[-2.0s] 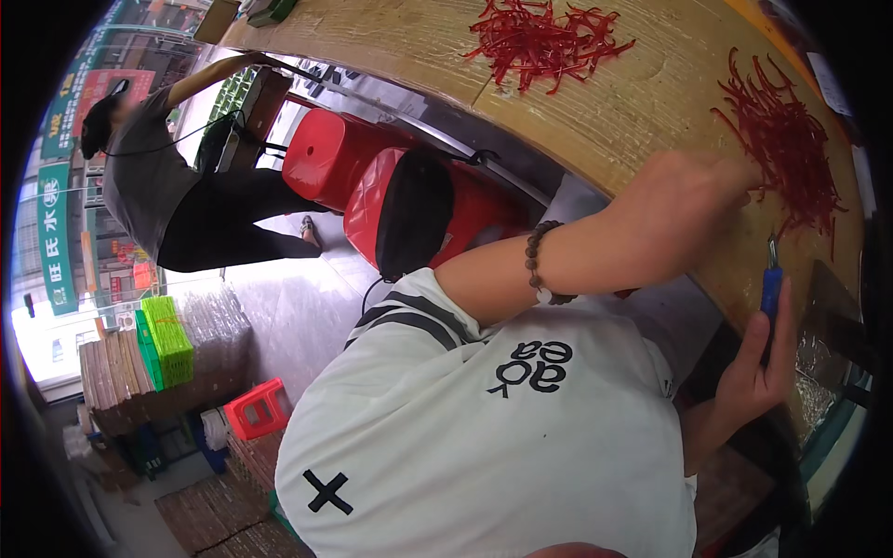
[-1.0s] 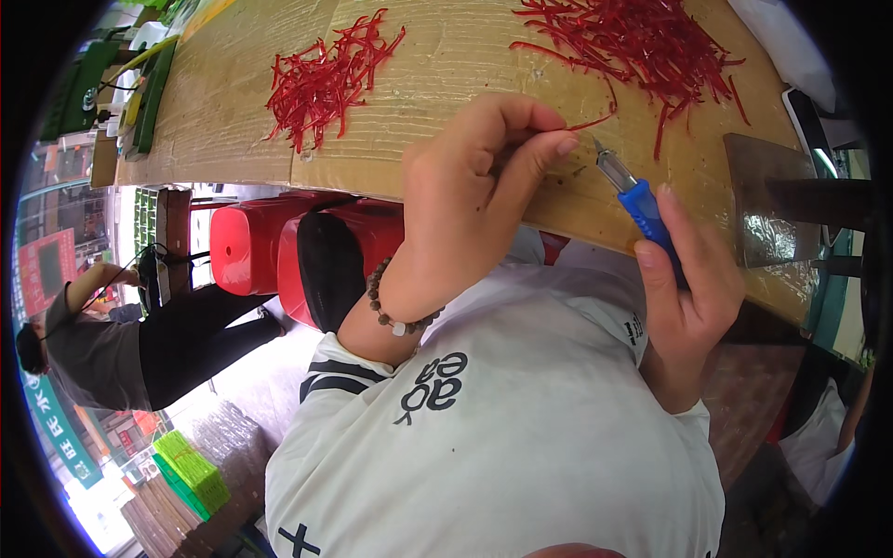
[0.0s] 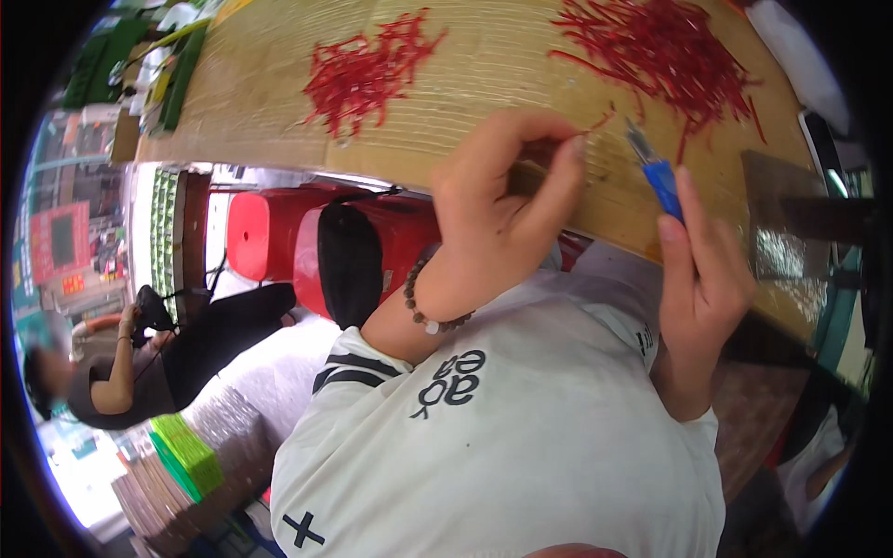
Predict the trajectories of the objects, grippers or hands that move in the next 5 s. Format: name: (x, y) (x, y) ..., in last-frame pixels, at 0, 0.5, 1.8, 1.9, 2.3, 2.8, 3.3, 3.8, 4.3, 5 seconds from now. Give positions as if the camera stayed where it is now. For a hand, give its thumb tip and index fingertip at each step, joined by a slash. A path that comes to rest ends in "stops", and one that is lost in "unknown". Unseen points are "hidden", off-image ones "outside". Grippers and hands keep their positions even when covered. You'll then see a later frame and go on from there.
blue utility knife: (660, 181) (671, 199) (712, 211) (705, 216) (659, 213) (656, 201) (646, 206) (643, 201) (672, 175) (701, 204)
thin red strip: hidden hidden hidden hidden (624, 138) (598, 112) (618, 129) (614, 124) (596, 114) hidden
left hand: (573, 146)/(560, 135) outside (564, 63)/(556, 46) (611, 111)/(606, 91) (590, 152)/(594, 139) (562, 120)/(579, 107) (589, 154)/(581, 141) (573, 141)/(575, 131) (568, 138)/(562, 128) (585, 49)/(568, 50)
right hand: (656, 220)/(679, 170) (669, 228)/(689, 181) (709, 236)/(721, 195) (696, 238)/(714, 197) (652, 246)/(678, 198) (649, 234)/(676, 186) (643, 243)/(663, 192) (639, 239)/(659, 186) (660, 211)/(689, 168) (699, 230)/(714, 186)

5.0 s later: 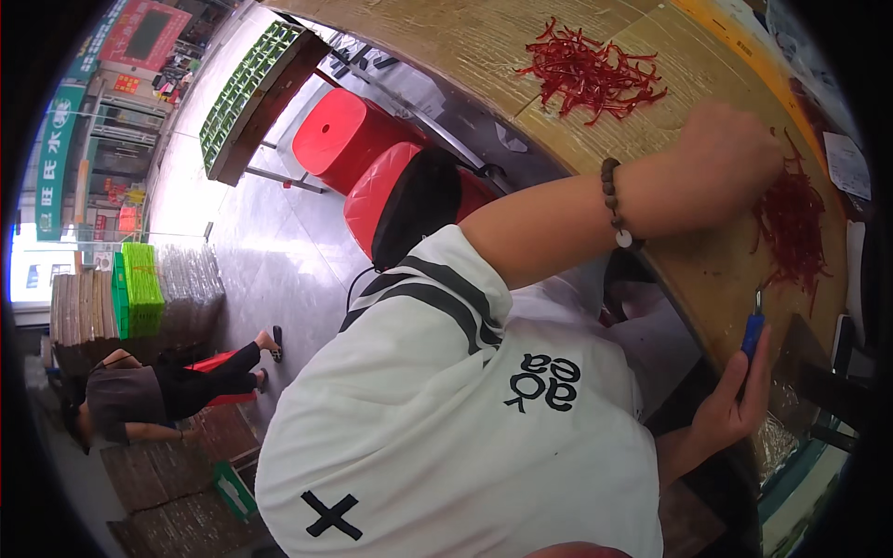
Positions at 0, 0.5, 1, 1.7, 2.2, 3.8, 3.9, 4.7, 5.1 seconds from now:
blue utility knife: (754, 332) (756, 330) (752, 334) (754, 337) (766, 294) (751, 300) (752, 306) (730, 324) (731, 327)
left hand: (744, 179)/(733, 171) (585, 69)/(578, 58) (587, 38)/(578, 43) (670, 56)/(678, 47) (721, 296)/(740, 280) (697, 242)/(707, 238) (706, 236)/(714, 230) (539, 19)/(535, 12) (594, 36)/(582, 25)
right hand: (744, 349)/(768, 325) (743, 347)/(769, 323) (741, 348)/(765, 325) (742, 353)/(769, 329) (741, 296)/(741, 293) (732, 325)/(766, 301) (734, 330)/(767, 305) (711, 341)/(748, 316) (709, 342)/(749, 318)

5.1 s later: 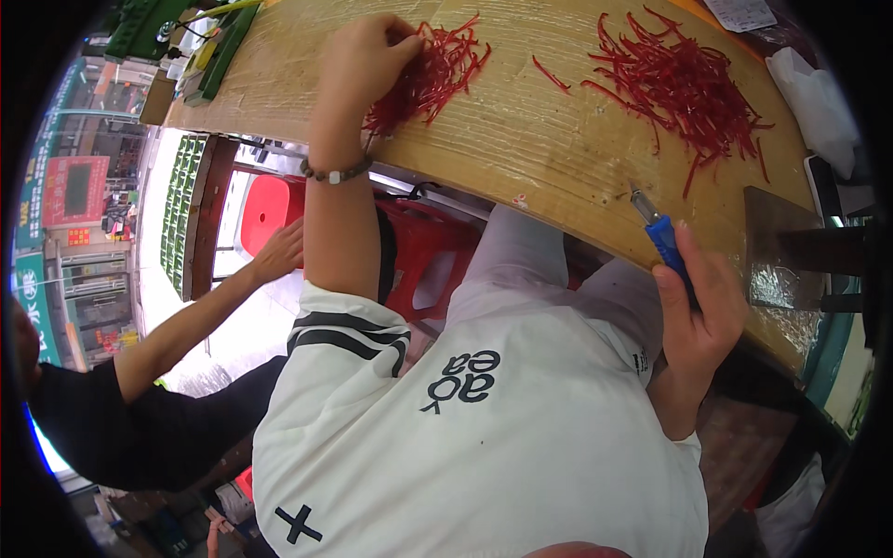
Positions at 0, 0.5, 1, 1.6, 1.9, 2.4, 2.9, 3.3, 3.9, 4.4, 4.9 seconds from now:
blue utility knife: (666, 241) (669, 238) (666, 216) (667, 204) (701, 194) (696, 231) (677, 234) (675, 237) (667, 232) stops
thin red strip: hidden hidden (646, 141) (647, 142) (631, 123) hidden hidden hidden hidden hidden hidden
thin red strip: hidden hidden hidden hidden hidden hidden hidden hidden (622, 133) (628, 153) (643, 153)
left hand: (414, 37)/(401, 33) (547, 85)/(564, 66) (610, 147)/(618, 124) (622, 146)/(627, 138) (613, 135)/(622, 121) (639, 95)/(633, 87) (474, 11)/(460, 1) (479, 4)/outside (593, 140)/(593, 120) (590, 148)/(590, 138) (603, 163)/(605, 148)
right hand: (649, 268)/(681, 222) (651, 265)/(682, 219) (655, 245)/(682, 202) (659, 232)/(680, 190) (689, 217)/(711, 183) (674, 250)/(707, 213) (657, 257)/(691, 215) (652, 258)/(688, 217) (647, 262)/(682, 216) (640, 259)/(671, 211) (642, 264)/(675, 209)

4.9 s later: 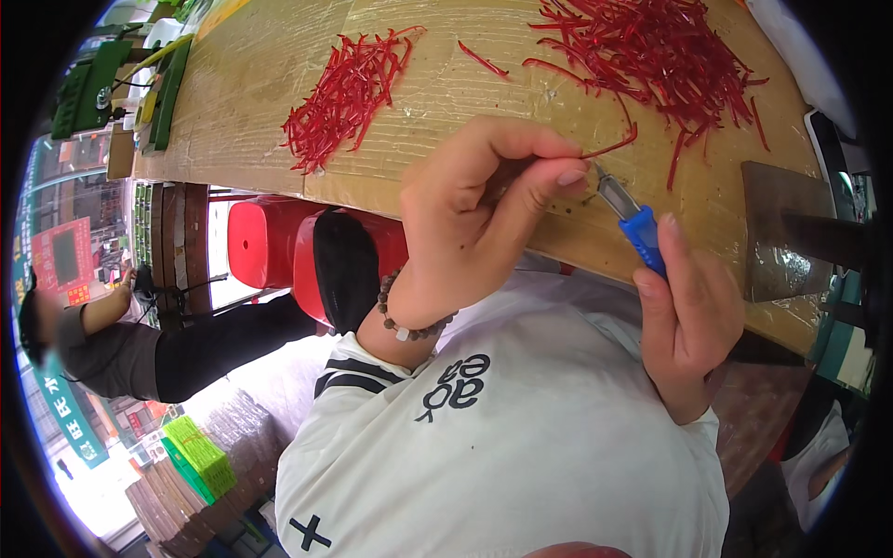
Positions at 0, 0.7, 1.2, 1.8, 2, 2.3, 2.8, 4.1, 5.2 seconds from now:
blue utility knife: (643, 234) (652, 198) (678, 238) (652, 249) (646, 244) (631, 218) (625, 218) (624, 217) (634, 219)
thin red strip: (484, 60) (484, 60) (488, 56) (493, 52) (535, 80) (604, 139) (601, 147) hidden hidden
thin red strip: (611, 146) (583, 171) outside hidden hidden hidden hidden hidden hidden
left hand: (560, 167)/(561, 147) (543, 181)/(538, 169) (599, 1)/outside (468, 57)/(454, 45) (511, 107)/(509, 89) (562, 163)/(560, 143) (566, 174)/(553, 165) (348, 11)/outside (349, 47)/(363, 32)
right hand: (623, 272)/(658, 209) (654, 241)/(674, 191) (666, 263)/(700, 216) (627, 279)/(665, 230) (625, 275)/(661, 223) (630, 262)/(653, 205) (633, 257)/(647, 205) (618, 252)/(646, 203) (623, 252)/(653, 204)

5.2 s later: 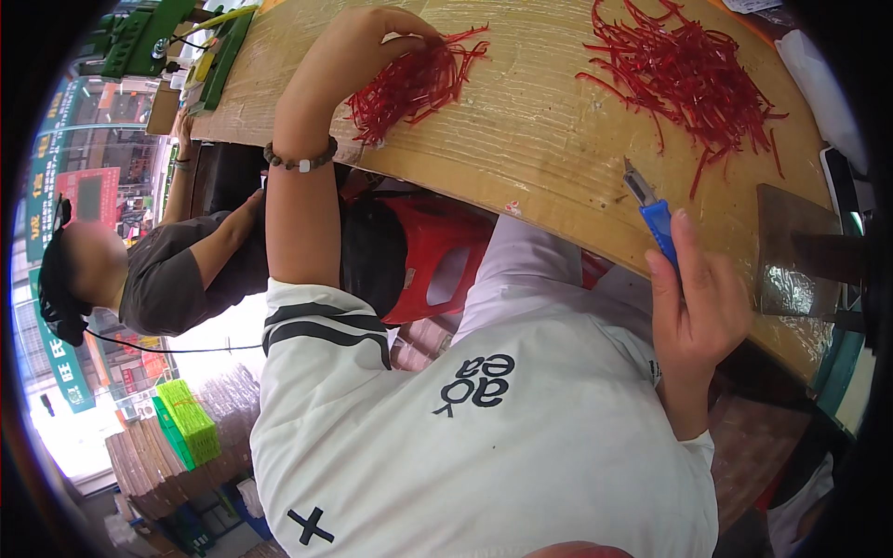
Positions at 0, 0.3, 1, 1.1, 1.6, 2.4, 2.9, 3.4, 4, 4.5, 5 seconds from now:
blue utility knife: (659, 225) (658, 226) (656, 230) (642, 235) (628, 225) (657, 232) (652, 231) (650, 224) (647, 224) (680, 224) (720, 244)
thin red strip: hidden (395, 27) (563, 131) (593, 158) (594, 174) hidden hidden hidden hidden hidden hidden
thin red strip: hidden hidden hidden hidden hidden hidden (486, 9) (627, 133) (632, 158) (613, 139) hidden
left hand: (417, 41)/(430, 30) (373, 30)/(375, 20) (526, 144)/(526, 132) (564, 175)/(559, 168) (564, 200)/(556, 195) (526, 27)/(534, 5) (480, 25)/(489, 7) (588, 143)/(597, 124) (591, 180)/(582, 173) (580, 152)/(574, 141) (628, 152)/(624, 85)
right hand: (645, 255)/(676, 210) (645, 257)/(674, 212) (644, 268)/(669, 216) (646, 271)/(663, 217) (643, 266)/(649, 212) (646, 264)/(676, 210) (641, 267)/(669, 211) (645, 265)/(670, 209) (649, 261)/(668, 210) (655, 251)/(695, 200) (678, 273)/(759, 226)

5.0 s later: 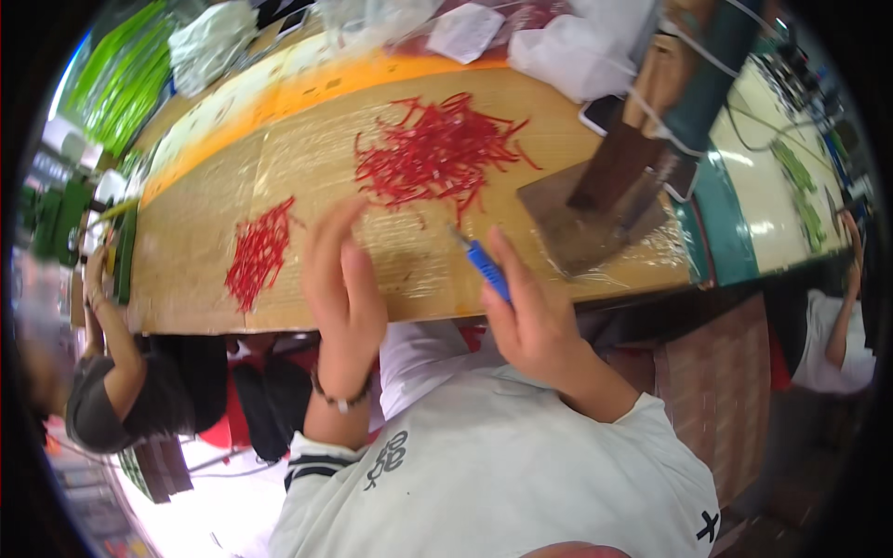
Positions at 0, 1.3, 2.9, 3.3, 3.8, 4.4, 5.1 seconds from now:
blue utility knife: (481, 261) (277, 419) (435, 379) (435, 316) (407, 290) (418, 294) (429, 307)
small bunch of red strips: (260, 251) (260, 251) (260, 251) (260, 251) (280, 230) (290, 179) hidden
clear plastic bag: (384, 17) (384, 17) (384, 17) (384, 17) (384, 17) (384, 17) outside
left hand: (366, 253)/(361, 207) (266, 417)/(268, 397) (419, 401)/(415, 366) (302, 294)/(235, 227) (305, 235)/(303, 209) (306, 176)/(300, 170) (453, 4)/outside
right hand: (472, 300)/(493, 228) (629, 114)/(627, 103) (464, 397)/(456, 344) (427, 346)/(426, 308) (426, 315)/(406, 274) (434, 322)/(416, 276) (448, 335)/(428, 286)

